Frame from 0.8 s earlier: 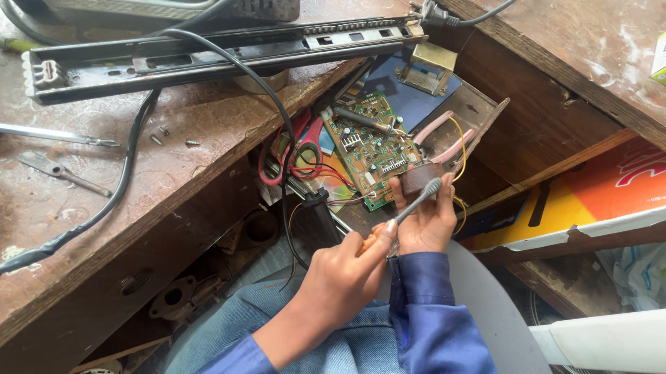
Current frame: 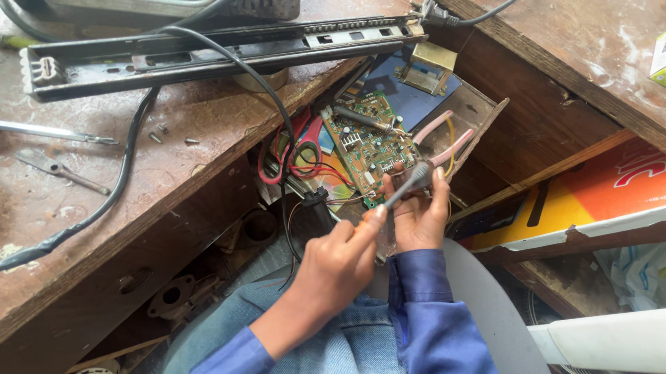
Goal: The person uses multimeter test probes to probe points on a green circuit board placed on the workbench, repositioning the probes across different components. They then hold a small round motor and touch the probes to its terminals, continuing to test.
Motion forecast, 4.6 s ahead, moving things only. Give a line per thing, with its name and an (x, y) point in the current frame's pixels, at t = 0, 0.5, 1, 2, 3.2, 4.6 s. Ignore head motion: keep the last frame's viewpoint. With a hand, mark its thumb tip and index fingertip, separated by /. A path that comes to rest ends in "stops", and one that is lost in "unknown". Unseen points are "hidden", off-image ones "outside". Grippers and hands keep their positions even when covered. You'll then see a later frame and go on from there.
grey and orange toothbrush: (389, 204) (391, 216) (377, 193) (385, 202) (372, 183) (371, 173)
small round motor with yellow wires: (413, 179) (412, 174) (413, 174) (404, 171) (398, 172) (399, 167)
left hand: (373, 244)/(385, 216) (372, 250)/(381, 219) (363, 232)/(366, 200) (348, 228)/(377, 204) (342, 215)/(368, 184) (364, 185)/(359, 173)
right hand: (444, 172)/(422, 165) (445, 171)/(421, 164) (441, 171)/(424, 164) (378, 179)/(419, 153) (375, 179)/(406, 153) (375, 175)/(404, 153)

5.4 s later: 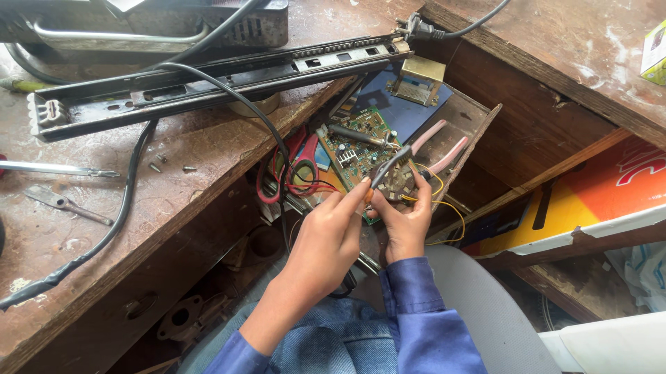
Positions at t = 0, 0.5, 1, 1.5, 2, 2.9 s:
grey and orange toothbrush: (375, 184) (383, 189) (380, 189) (370, 166) (368, 164) (372, 188)
small round motor with yellow wires: (395, 179) (395, 177) (393, 178) (382, 182) (384, 180) (387, 179)
left hand: (355, 217)/(364, 179) (341, 236)/(375, 185) (343, 226)/(375, 187) (345, 223)/(366, 168) (342, 217)/(361, 167) (345, 243)/(363, 188)

